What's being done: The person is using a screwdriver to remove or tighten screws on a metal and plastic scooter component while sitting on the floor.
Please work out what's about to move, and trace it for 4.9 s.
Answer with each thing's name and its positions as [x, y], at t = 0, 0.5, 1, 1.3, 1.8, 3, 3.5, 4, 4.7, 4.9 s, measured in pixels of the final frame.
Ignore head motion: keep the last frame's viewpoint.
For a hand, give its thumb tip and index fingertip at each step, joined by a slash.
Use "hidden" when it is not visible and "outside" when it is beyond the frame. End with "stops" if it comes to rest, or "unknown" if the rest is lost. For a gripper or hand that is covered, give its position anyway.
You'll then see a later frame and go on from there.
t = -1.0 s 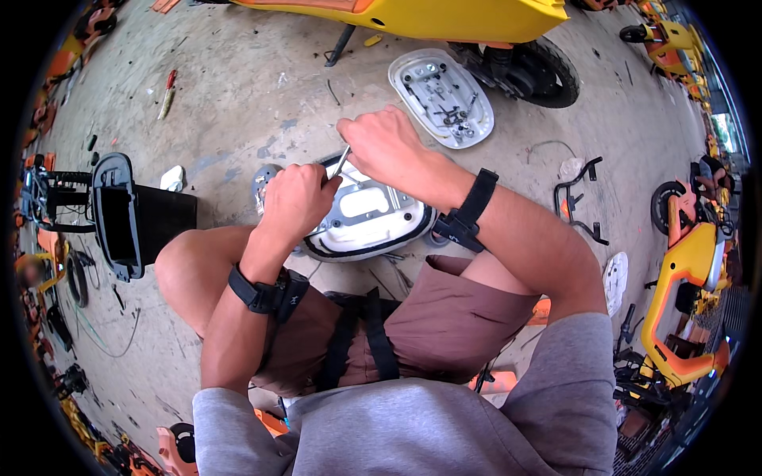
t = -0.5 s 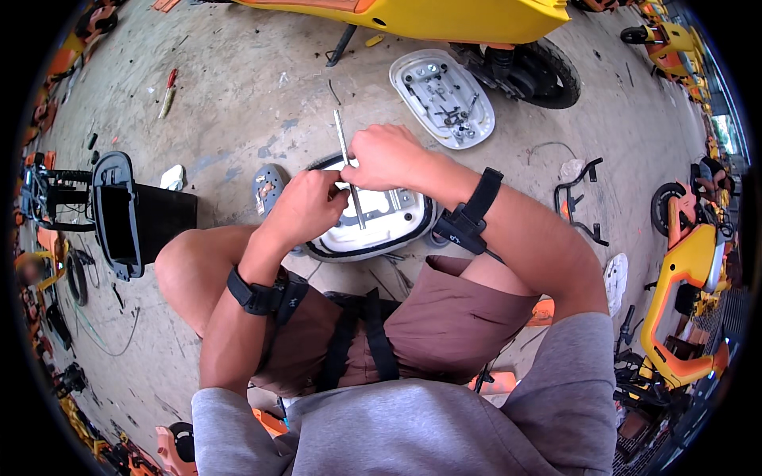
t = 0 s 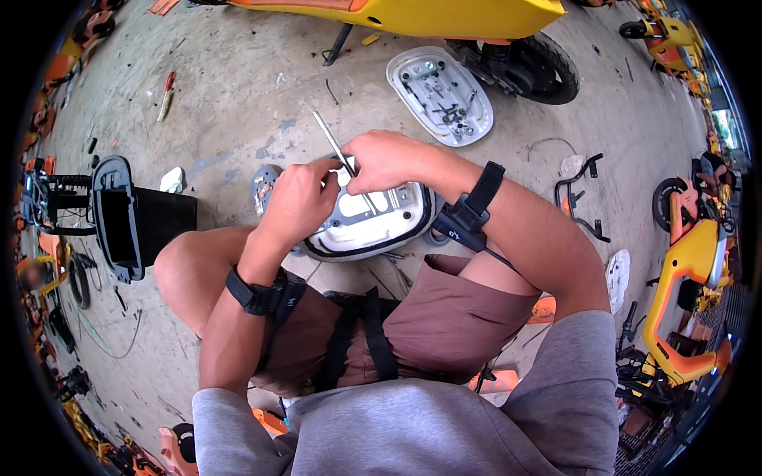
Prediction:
silver T-handle wrench: [348, 167] [337, 163] [331, 162] [334, 165] [352, 155] [351, 152] [334, 163] [355, 153] [342, 161] [353, 159]
left hand: [332, 178]/[335, 166] [335, 167]/[327, 163] [332, 170]/[318, 176] [335, 171]/[319, 179] [332, 171]/[334, 164] [337, 172]/[338, 163] [331, 174]/[320, 174] [346, 180]/[343, 173] [345, 184]/[331, 187] [341, 180]/[332, 183]
right hand: [357, 190]/[357, 170] [380, 156]/[358, 156] [360, 148]/[344, 143] [359, 167]/[357, 159] [364, 166]/[357, 164] [368, 170]/[350, 166] [352, 152]/[342, 152] [362, 164]/[350, 162] [342, 163]/[340, 157] [359, 172]/[349, 166]

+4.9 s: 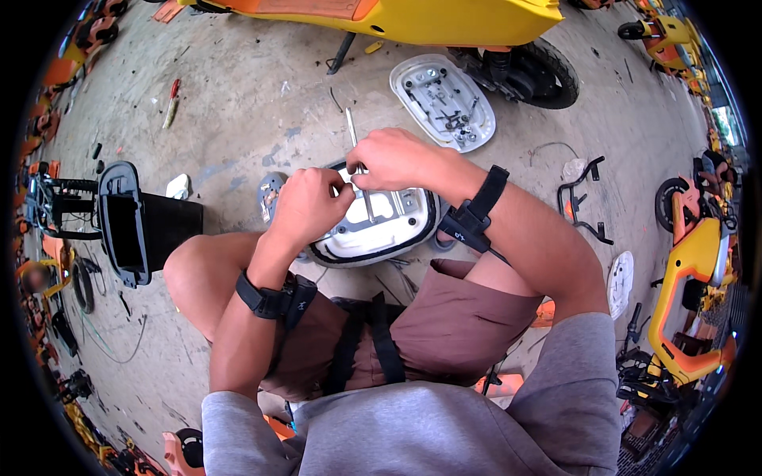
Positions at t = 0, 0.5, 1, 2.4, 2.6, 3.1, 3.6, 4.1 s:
silver T-handle wrench: [360, 165] [339, 170] [349, 166] [367, 172] [375, 175] [359, 171] [368, 161] [347, 174]
left hand: [348, 186]/[339, 190] [338, 180]/[327, 174] [351, 196]/[350, 186] [351, 180]/[345, 162] [351, 178]/[344, 163] [360, 199]/[341, 205] [369, 202]/[353, 208] [354, 186]/[332, 194]
right hand: [365, 178]/[355, 173] [376, 170]/[360, 174] [363, 171]/[354, 164] [366, 172]/[342, 163] [368, 178]/[334, 160] [372, 159]/[349, 141] [369, 169]/[345, 147] [368, 151]/[350, 147]

